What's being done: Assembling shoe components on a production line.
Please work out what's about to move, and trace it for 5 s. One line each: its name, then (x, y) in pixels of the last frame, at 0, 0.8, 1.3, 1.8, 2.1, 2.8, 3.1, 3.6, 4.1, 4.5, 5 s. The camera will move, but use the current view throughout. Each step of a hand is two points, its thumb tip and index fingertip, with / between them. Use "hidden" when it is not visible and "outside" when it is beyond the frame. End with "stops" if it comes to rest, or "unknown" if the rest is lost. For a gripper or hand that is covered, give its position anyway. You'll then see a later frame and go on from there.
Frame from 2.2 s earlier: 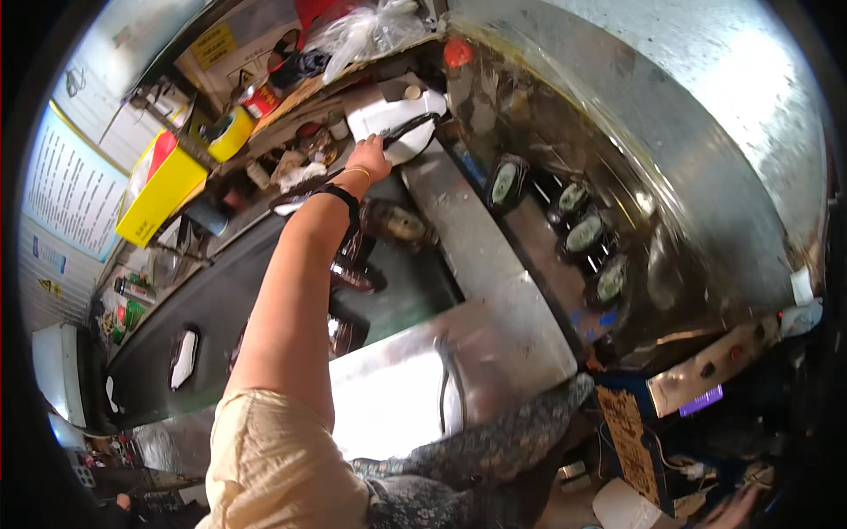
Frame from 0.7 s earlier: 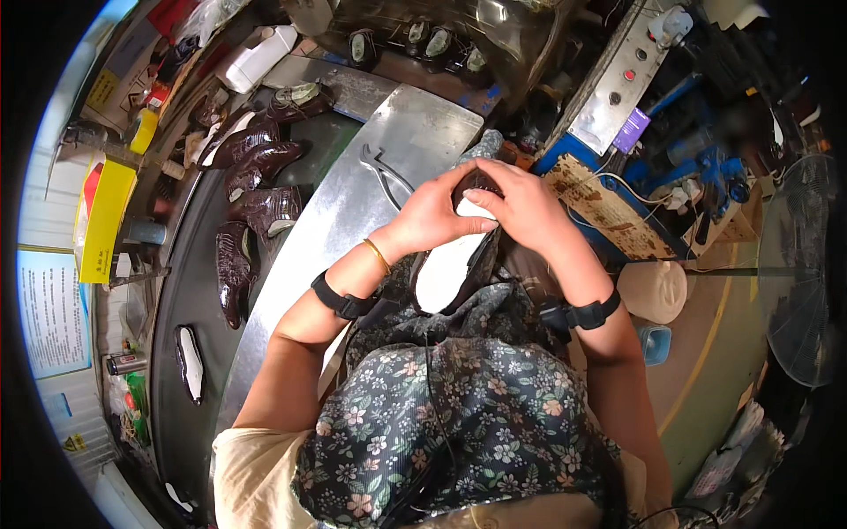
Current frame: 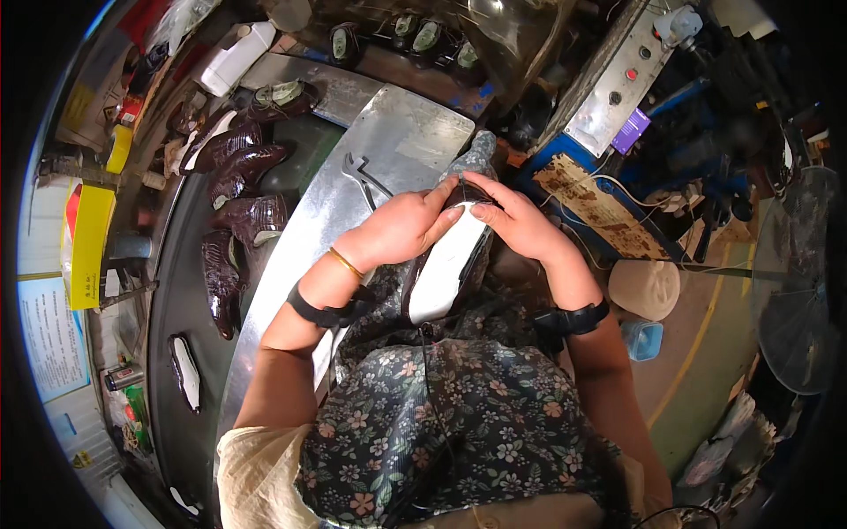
brown leather shoe with white insole: (447, 258) (454, 264) (441, 263) (439, 268) (443, 266) (444, 291) (448, 294) (436, 267) (445, 292) (443, 328) (461, 330)
metal lasting pliers: (365, 179) (365, 179) (365, 179) (365, 179) (365, 179) (365, 179) (365, 179) (365, 179) (365, 179) (366, 180) (521, 295)
left hand: (455, 216)/(453, 178) (432, 252)/(420, 230) (398, 237)/(408, 240) (457, 216)/(443, 169) (466, 219)/(454, 174) (451, 239)/(444, 207) (457, 225)/(448, 196) (410, 198)/(418, 206) (444, 315)/(436, 255) (452, 322)/(435, 292) (452, 314)/(433, 298)
right hand: (471, 209)/(466, 175) (477, 196)/(472, 172) (464, 187)/(461, 166) (456, 197)/(452, 174) (457, 199)/(458, 176) (475, 246)/(450, 261) (462, 254)/(470, 246) (446, 240)/(457, 219) (437, 175)/(451, 153) (390, 201)/(398, 199) (523, 326)/(532, 335)

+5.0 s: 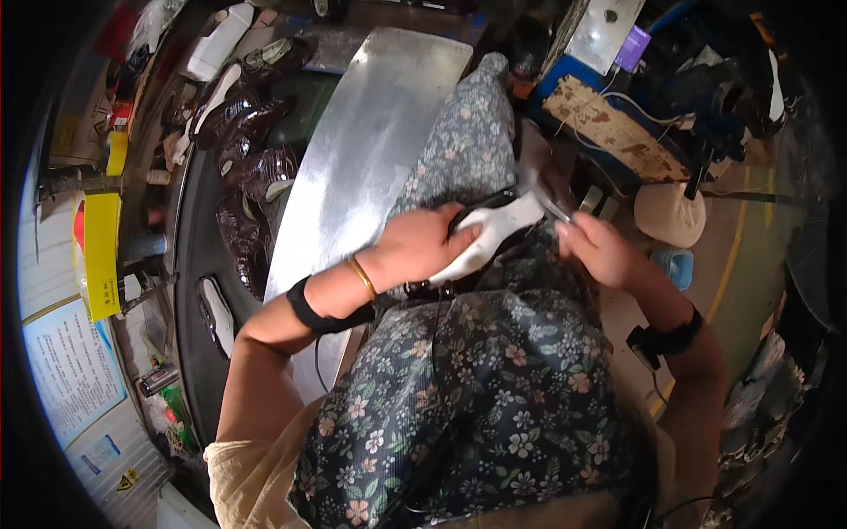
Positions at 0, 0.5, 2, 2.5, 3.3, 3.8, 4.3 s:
brown leather shoe with white insole: (490, 235) (496, 242) (488, 248) (385, 155) (346, 147) (346, 147) (336, 151)
brown leather shoe with white insole: (770, 90) (770, 90) (770, 90) (770, 90) (766, 75) (582, 71) (471, 84)
metal lasting pliers: (549, 202) (517, 227) (510, 240) (490, 82) (402, 78) stops
left hand: (478, 229)/(456, 218) (479, 240)/(466, 230) (483, 261)/(476, 215) (386, 228)/(369, 164) (410, 231)/(422, 219) (487, 54)/(501, 36) (356, 144)/(300, 131)
right hand: (555, 237)/(565, 249) (546, 253)/(558, 265) (521, 270)/(532, 267) (486, 137)/(490, 129) (753, 87)/(771, 88) (595, 176)/(671, 89) (547, 80)/(511, 76)

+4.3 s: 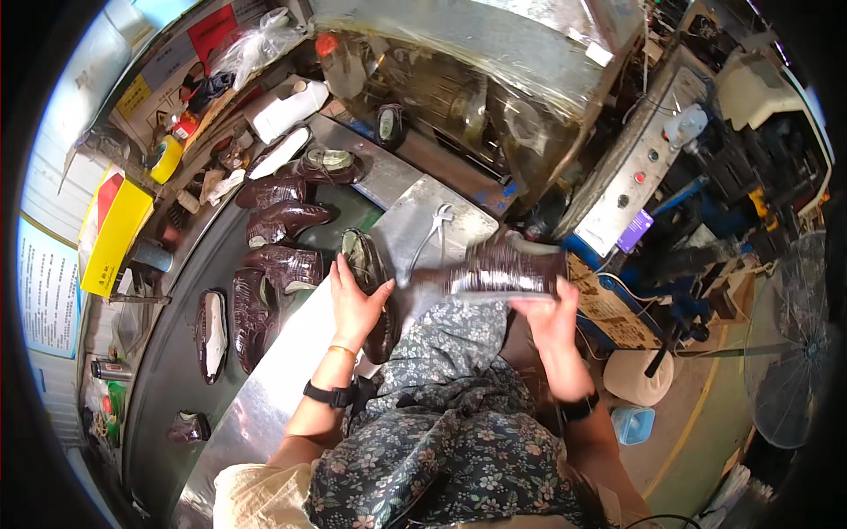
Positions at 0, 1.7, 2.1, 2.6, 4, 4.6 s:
brown leather shoe with white insole: (369, 291) (751, 268) (749, 270) (755, 264) (765, 240) (710, 349)
brown leather shoe with white insole: (492, 274) (434, 138) stops
brown leather shoe with white insole: (327, 165) (327, 165) (327, 165) (327, 165) (289, 178) (439, 346)
left hand: (383, 285)/(342, 255) (405, 340)/(404, 327) (424, 345)/(423, 328) (423, 342)/(427, 329) (346, 178)/(348, 156) (416, 236)/(443, 199)
right hand: (552, 277)/(524, 267) (745, 274)/(757, 254) (741, 280)/(756, 258) (753, 272)/(761, 248) (749, 238)/(757, 221) (441, 282)/(449, 220)

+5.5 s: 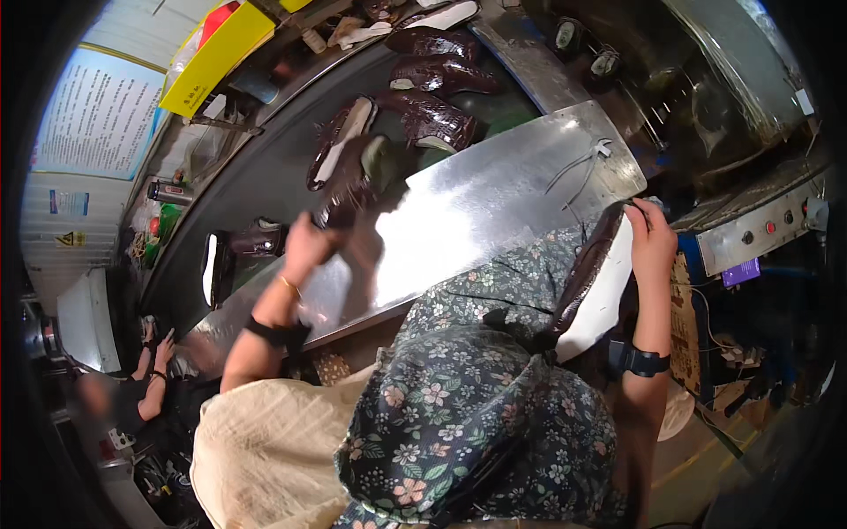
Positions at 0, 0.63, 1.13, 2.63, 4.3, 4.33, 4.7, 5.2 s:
brown leather shoe with white insole: (592, 280) (591, 284) (593, 286) (602, 301) (591, 295) (588, 293) (583, 288) (582, 275)
brown leather shoe with white insole: (355, 183) (402, 217) stops
brown leather shoe with white insole: (340, 140) (336, 154) (341, 239) stops
brown leather shoe with white insole: (430, 122) (430, 122) (430, 122) (538, 197) (464, 198) stops
left hand: (344, 232)/(321, 225) (339, 187)/(330, 203) (365, 134)/(365, 99) (515, 232)/(506, 191) (614, 251)/(620, 220) (614, 251)/(620, 219) (616, 247)/(621, 217) (591, 218)/(581, 220)
right hand: (631, 208)/(636, 202) (623, 205)/(632, 201) (617, 204)/(626, 199) (641, 235)/(650, 228) (635, 287)/(618, 281) (630, 282)/(606, 277) (601, 267)/(604, 281) (607, 265)/(600, 264)

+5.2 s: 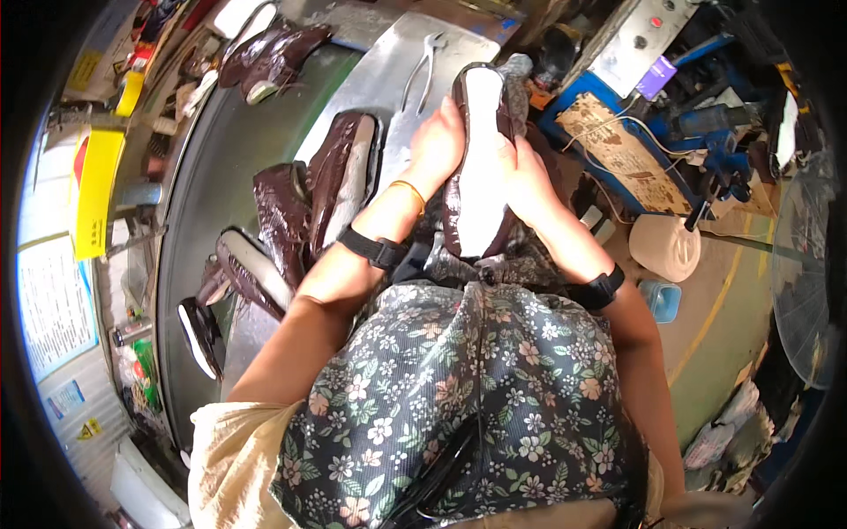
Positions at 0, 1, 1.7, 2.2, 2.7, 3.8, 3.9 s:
brown leather shoe with white insole: (782, 135) (782, 135) (788, 144) (494, 151) (494, 125) outside outside
brown leather shoe with white insole: (480, 161) (484, 171) (390, 97) (380, 91) (384, 102) (800, 146) (800, 147)
left hand: (453, 105)/(451, 114) (479, 130)/(469, 114) (427, 178)/(432, 140) (495, 106)/(490, 106) (397, 82)/(349, 61) (450, 175)/(454, 153) (456, 177)/(460, 154)
right hand: (497, 136)/(496, 142) (505, 67)/(489, 79) (778, 145)/(800, 143) (569, 177)/(569, 105) (554, 130)/(531, 100) (791, 161)/(809, 145) (791, 161)/(808, 143)

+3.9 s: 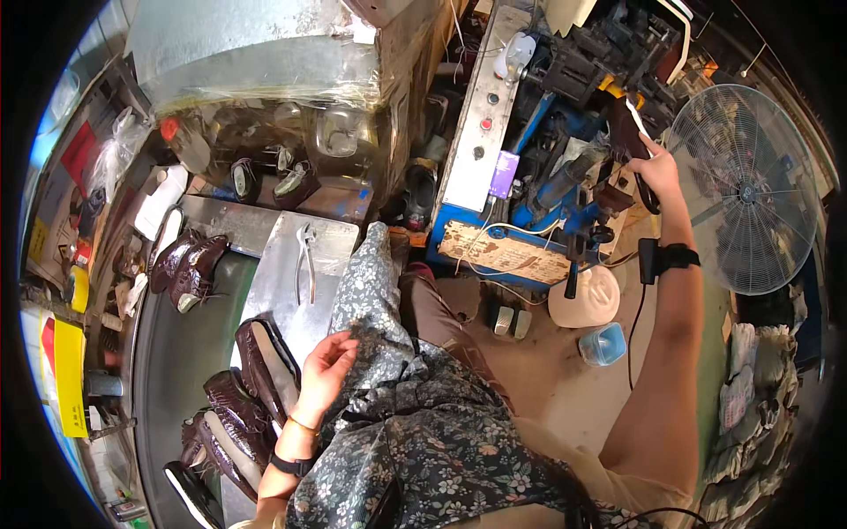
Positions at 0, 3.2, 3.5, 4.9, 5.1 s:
brown leather shoe with white insole: (633, 145) hidden (576, 106) (595, 185) (595, 185)
brown leather shoe with white insole: (171, 255) (170, 244) (176, 257) (371, 343) (374, 349)
left hand: (351, 353)/(349, 334) (178, 251)/(177, 267) (184, 287)/(188, 294) (370, 311)/(349, 277) (364, 322)/(356, 293)

